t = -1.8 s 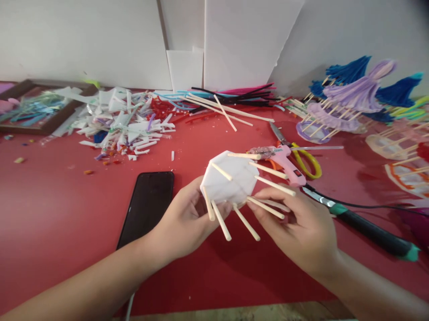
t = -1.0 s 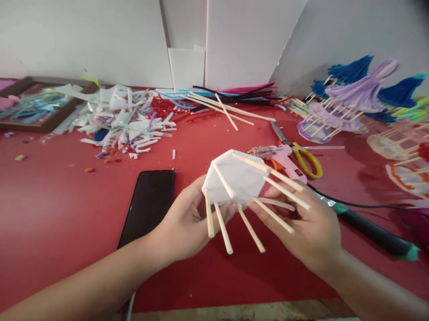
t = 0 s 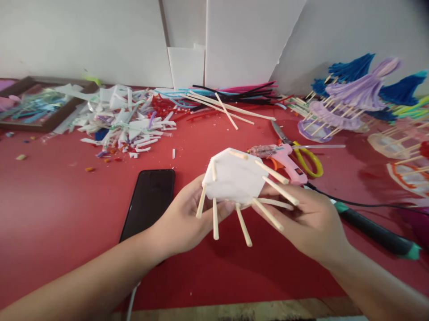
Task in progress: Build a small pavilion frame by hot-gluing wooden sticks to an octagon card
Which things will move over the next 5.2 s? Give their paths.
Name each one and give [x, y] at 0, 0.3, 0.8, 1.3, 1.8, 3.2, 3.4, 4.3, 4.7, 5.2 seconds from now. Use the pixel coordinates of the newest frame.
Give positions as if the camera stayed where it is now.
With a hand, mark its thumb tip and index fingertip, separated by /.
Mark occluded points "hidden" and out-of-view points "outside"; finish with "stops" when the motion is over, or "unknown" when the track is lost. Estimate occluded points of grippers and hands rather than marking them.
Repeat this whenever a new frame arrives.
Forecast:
white octagon card with wooden posts: [234, 177] [235, 179] [234, 179] [234, 181] [237, 185] [216, 167] [215, 165] [223, 167] [228, 169] [235, 175]
cream pipe cleaner: [282, 204] [281, 205] [283, 206] [278, 199] [271, 199] [285, 178] [271, 196] [256, 245] [277, 249] [280, 251]
short wooden stick: [268, 214] [267, 213] [265, 209] [261, 211] [266, 220] [242, 187] [241, 186] [252, 192] [259, 199] [265, 210]
left hand: [241, 212]/[243, 190] [241, 217]/[241, 191] [243, 209]/[243, 191] [242, 210]/[242, 191] [243, 215]/[244, 191] [218, 185]/[217, 176] [213, 190]/[213, 179] [228, 194]/[221, 182] [228, 195]/[226, 182] [233, 202]/[229, 192]
right hand: [256, 203]/[254, 201] [254, 208]/[252, 208] [255, 204]/[253, 210] [254, 204]/[249, 208] [256, 206]/[257, 217] [292, 184]/[286, 178] [274, 203]/[272, 204] [248, 220]/[249, 221] [247, 210]/[251, 227] [246, 208]/[253, 220]

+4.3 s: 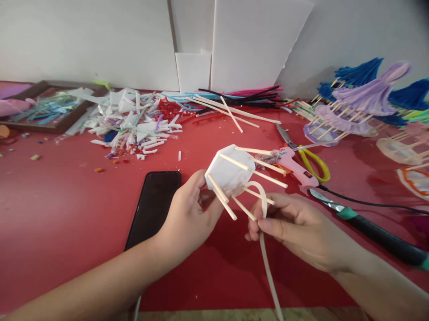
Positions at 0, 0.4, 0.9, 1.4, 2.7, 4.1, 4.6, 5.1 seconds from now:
white octagon card with wooden posts: [230, 170] [235, 172] [242, 178] [243, 179] [243, 180] [240, 180] [237, 184] [235, 186]
cream pipe cleaner: [264, 250] [285, 254] [288, 256] [290, 258] [311, 273] [309, 273] [321, 280] [266, 211]
short wooden stick: [259, 195] [266, 202] [273, 214] [274, 217] [274, 215] [269, 205] [258, 206] [249, 200]
left hand: [235, 197]/[228, 185] [235, 198]/[233, 185] [240, 206]/[237, 196] [240, 205]/[238, 195] [241, 204]/[238, 194] [242, 201]/[243, 187] [232, 199]/[224, 178] [219, 197]/[221, 170]
right hand: [255, 223]/[256, 225] [254, 213]/[258, 231] [254, 211]/[260, 224] [252, 210]/[265, 227] [253, 209]/[251, 213] [261, 210]/[256, 205] [251, 208]/[246, 208] [246, 208]/[241, 206]

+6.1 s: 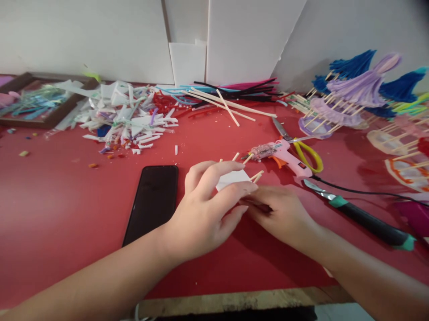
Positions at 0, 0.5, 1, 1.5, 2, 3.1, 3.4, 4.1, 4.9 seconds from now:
cream pipe cleaner: [327, 272] [329, 271] [330, 270] [330, 271] [257, 203] [293, 247] stops
short wooden stick: hidden hidden hidden hidden hidden [255, 186] [254, 187] [257, 195] [271, 189]
left hand: [238, 202]/[252, 189] [236, 197]/[249, 192] [234, 200]/[249, 192] [233, 199]/[252, 191] [233, 198]/[248, 189] [229, 200]/[247, 192] stops
right hand: [246, 200]/[235, 200] [247, 200]/[241, 205] [253, 199]/[247, 207] [253, 198]/[245, 205] [246, 202]/[239, 203] [258, 183]/[252, 185] [257, 184]/[252, 183] [256, 198]/[250, 199] [270, 198]/[267, 197]

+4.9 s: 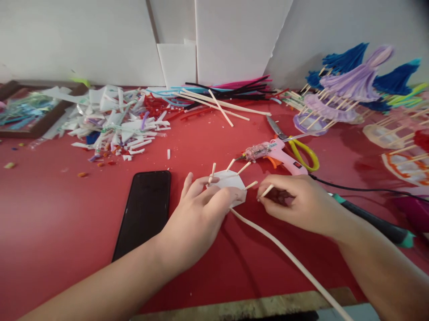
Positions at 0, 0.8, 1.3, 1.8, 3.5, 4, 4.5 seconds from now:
pink hot glue gun: [276, 150] [303, 128] [358, 135] [351, 182] [291, 177] [295, 149] [281, 154]
left hand: [222, 205]/[239, 198] [220, 206]/[236, 199] [219, 204]/[237, 200] [220, 204]/[237, 206] [223, 206]/[241, 200] [222, 206]/[240, 200] [226, 202]/[239, 181]
right hand: [265, 201]/[262, 200] [301, 155]/[308, 153] [325, 153]/[328, 155] [322, 190]/[313, 179] [295, 189]/[305, 195] [297, 166]/[300, 160] [263, 200]/[256, 197]

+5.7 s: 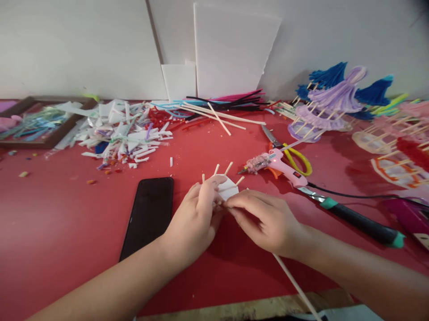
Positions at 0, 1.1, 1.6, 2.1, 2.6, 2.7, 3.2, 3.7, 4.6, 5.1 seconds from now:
cream pipe cleaner: [282, 266] hidden [282, 253] stops
short wooden stick: [252, 194] [252, 194] [252, 194] [261, 194] [248, 194] [247, 193] [245, 195] stops
right hand: [236, 210]/[224, 209] [243, 217]/[235, 220] [258, 196]/[256, 192] [266, 196]/[259, 197] [256, 192]/[245, 192] [254, 193]/[244, 191] [252, 195]/[242, 195] [251, 196]/[241, 195] stops

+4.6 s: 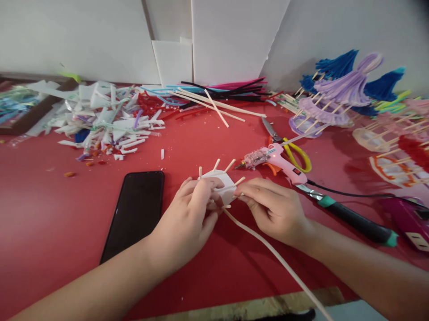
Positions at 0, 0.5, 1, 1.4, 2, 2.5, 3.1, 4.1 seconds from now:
cream pipe cleaner: [278, 255] [278, 255] [278, 255] [278, 255] [278, 255] [237, 225] [233, 222] hidden
left hand: [211, 209]/[223, 191] [212, 207]/[221, 198] [211, 208]/[220, 198] [211, 209]/[219, 196] [186, 211]/[193, 179] [199, 209]/[204, 200] [210, 212]/[210, 209] [207, 210]/[214, 211]
right hand: [248, 195]/[235, 195] [248, 198]/[236, 195] [242, 197]/[238, 196] [246, 203]/[249, 186] [286, 199]/[281, 203] [234, 220]/[226, 217] [234, 214]/[223, 213] [232, 211]/[219, 205]

